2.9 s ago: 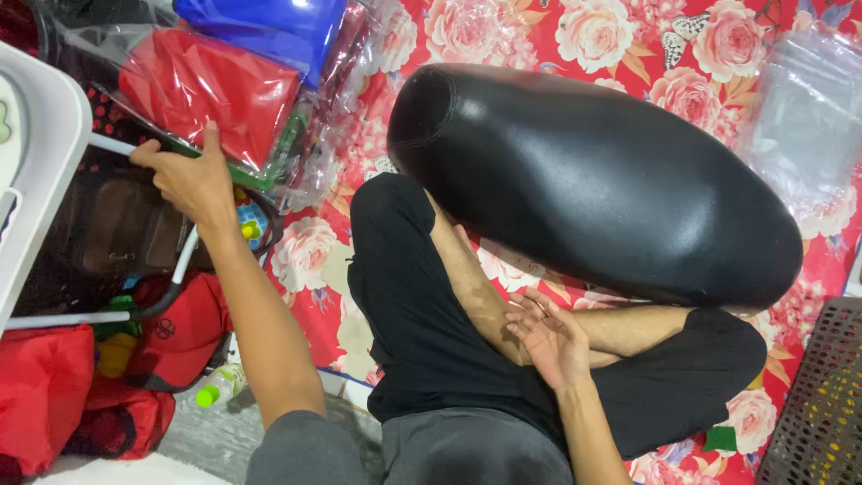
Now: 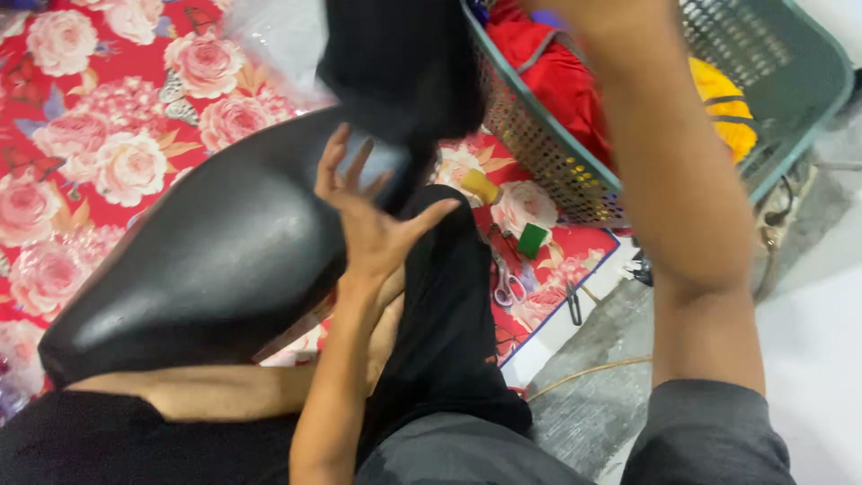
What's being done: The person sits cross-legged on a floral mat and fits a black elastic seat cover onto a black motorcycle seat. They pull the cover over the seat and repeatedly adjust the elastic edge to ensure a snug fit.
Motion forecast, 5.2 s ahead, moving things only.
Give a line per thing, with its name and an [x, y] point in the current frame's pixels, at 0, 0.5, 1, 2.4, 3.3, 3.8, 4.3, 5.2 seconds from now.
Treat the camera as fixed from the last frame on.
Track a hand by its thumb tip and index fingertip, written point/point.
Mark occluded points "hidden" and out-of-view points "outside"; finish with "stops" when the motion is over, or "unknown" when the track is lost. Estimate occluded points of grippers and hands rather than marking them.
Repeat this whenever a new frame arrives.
black fabric seat cover with elastic edge: hidden [242, 198] [135, 271] [148, 264] [156, 268] [157, 269] [140, 262] [146, 255]
left hand: [440, 197]/[334, 146] [111, 281]/[104, 285] outside [207, 272]/[201, 265] [215, 269]/[221, 285] [211, 271]/[220, 291] [185, 259]/[187, 268] [186, 263]/[188, 258]

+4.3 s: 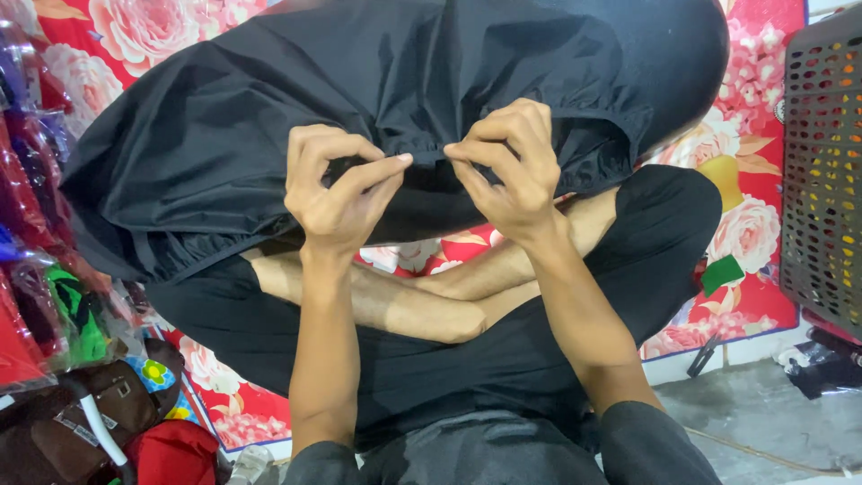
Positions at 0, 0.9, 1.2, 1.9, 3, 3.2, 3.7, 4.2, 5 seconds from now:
black fabric seat cover with elastic edge: [343, 119] [354, 110] [363, 114] [353, 110] [349, 114] [348, 115] stops
left hand: [400, 142]/[401, 159] [395, 145]/[407, 145] [421, 164]/[431, 172] [342, 151]/[352, 149] [421, 135]/[418, 133] [413, 138]/[408, 122] [344, 122]/[337, 158] [405, 145]/[397, 147] [410, 129]/[417, 143]
right hand: [452, 139]/[452, 151] [483, 138]/[468, 140] [541, 126]/[509, 157] [508, 124]/[489, 134] [506, 110]/[507, 100] [512, 108]/[509, 98] [519, 128]/[525, 145] [506, 120]/[509, 109] [489, 132]/[481, 148]

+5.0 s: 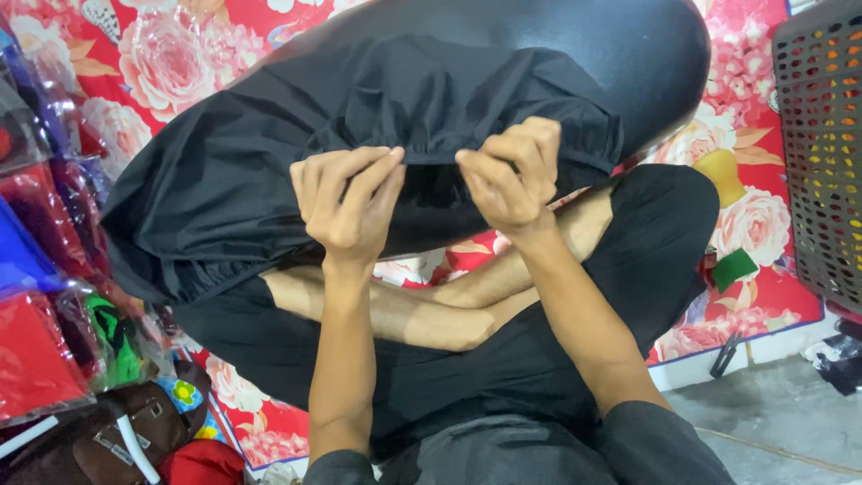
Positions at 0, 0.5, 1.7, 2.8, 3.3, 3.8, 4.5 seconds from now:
black fabric seat cover with elastic edge: [337, 141] [330, 144] [316, 157] [324, 154] [305, 153] stops
left hand: [394, 145]/[400, 156] [330, 157]/[331, 161] [353, 158]/[360, 181] [418, 168]/[435, 175] [320, 151]/[329, 145] [284, 155]/[289, 148] [361, 153]/[371, 177]
right hand: [465, 141]/[461, 157] [503, 117]/[505, 135] [506, 131]/[509, 148] [482, 195]/[487, 189] [466, 173]/[461, 168] [527, 105]/[518, 121] [493, 131]/[498, 156]

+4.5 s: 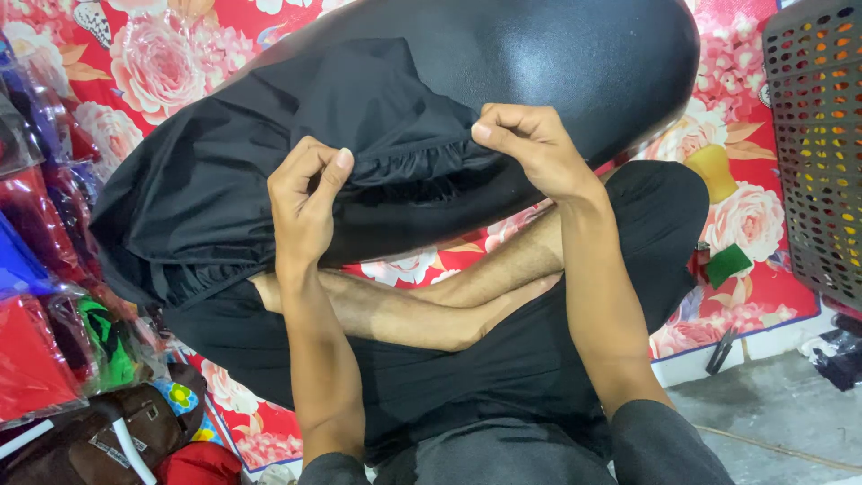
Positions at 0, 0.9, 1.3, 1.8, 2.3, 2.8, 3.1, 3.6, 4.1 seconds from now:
black fabric seat cover with elastic edge: [294, 151] [298, 148] [291, 148] [280, 147] [472, 142] [443, 156] [447, 155] stops
left hand: [345, 150]/[356, 174] [390, 175]/[390, 153] [348, 159]/[360, 165] [250, 158]/[254, 164] [357, 179]/[360, 192] [299, 164]/[302, 180] [318, 159]/[318, 175] [370, 158]/[373, 165] [357, 154]/[354, 156]
right hand: [479, 126]/[484, 152] [520, 131]/[500, 154] [461, 153]/[461, 157] [464, 135]/[451, 144] [596, 93]/[601, 87] [531, 84]/[524, 86] [536, 84]/[529, 81] [509, 113]/[522, 127] [509, 102]/[520, 127]

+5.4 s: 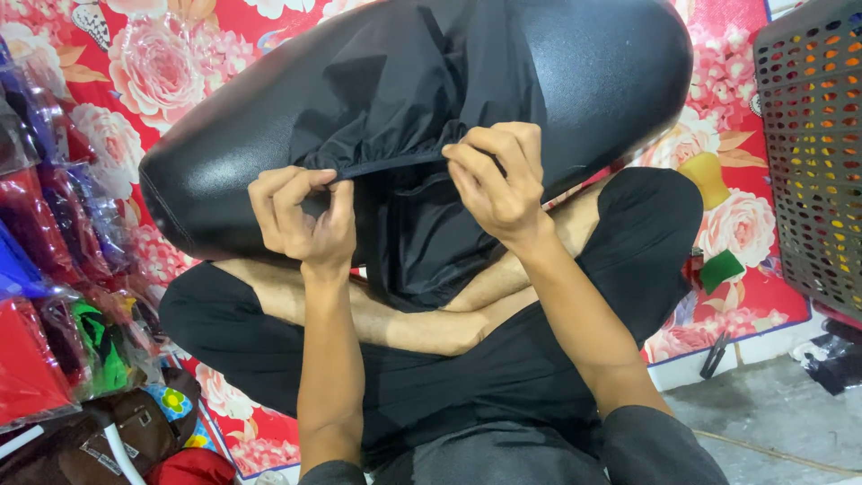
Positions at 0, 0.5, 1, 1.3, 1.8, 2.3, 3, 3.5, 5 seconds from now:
black fabric seat cover with elastic edge: [420, 141] [426, 142] [430, 139] [429, 138] [435, 143] [432, 135] [396, 131] [397, 139] [440, 166]
left hand: [317, 167]/[326, 169] [303, 175]/[308, 184] [316, 170]/[327, 175] [378, 172]/[380, 167] [354, 166]/[355, 175] [330, 168]/[339, 165] [284, 161]/[282, 164] [286, 180]/[290, 177] [353, 175]/[352, 202]
right hand: [458, 135]/[448, 146] [509, 109]/[507, 124] [516, 99]/[513, 112] [468, 147]/[467, 153] [479, 135]/[490, 157] [489, 124]/[481, 148] [416, 180]/[424, 169] [475, 135]/[469, 153] [481, 145]/[509, 179]

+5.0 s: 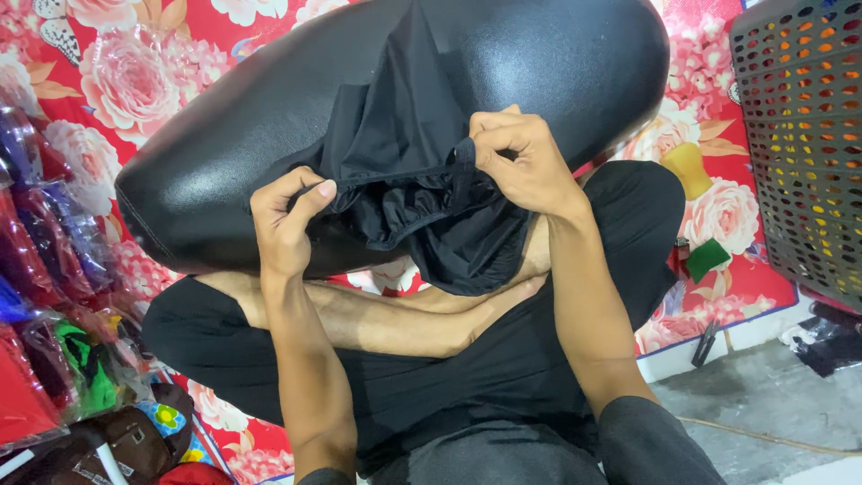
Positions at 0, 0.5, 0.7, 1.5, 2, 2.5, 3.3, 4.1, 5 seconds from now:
black fabric seat cover with elastic edge: [418, 168] [415, 160] [409, 140] [385, 140] [375, 147] [373, 148] [426, 94] stops
left hand: [331, 181]/[331, 208] [344, 184]/[342, 181] [283, 175]/[300, 171] [362, 168]/[369, 162] [318, 160]/[320, 164] [314, 168]/[311, 173] [264, 208]/[256, 218] [343, 188]/[329, 190] [345, 181]/[335, 188]
right hand: [457, 145]/[488, 179] [472, 144]/[454, 136] [497, 111]/[489, 122] [419, 165]/[430, 148] [453, 181]/[454, 168] [458, 151]/[454, 146] [557, 144]/[571, 120] [459, 154]/[460, 165] [523, 117]/[517, 141]

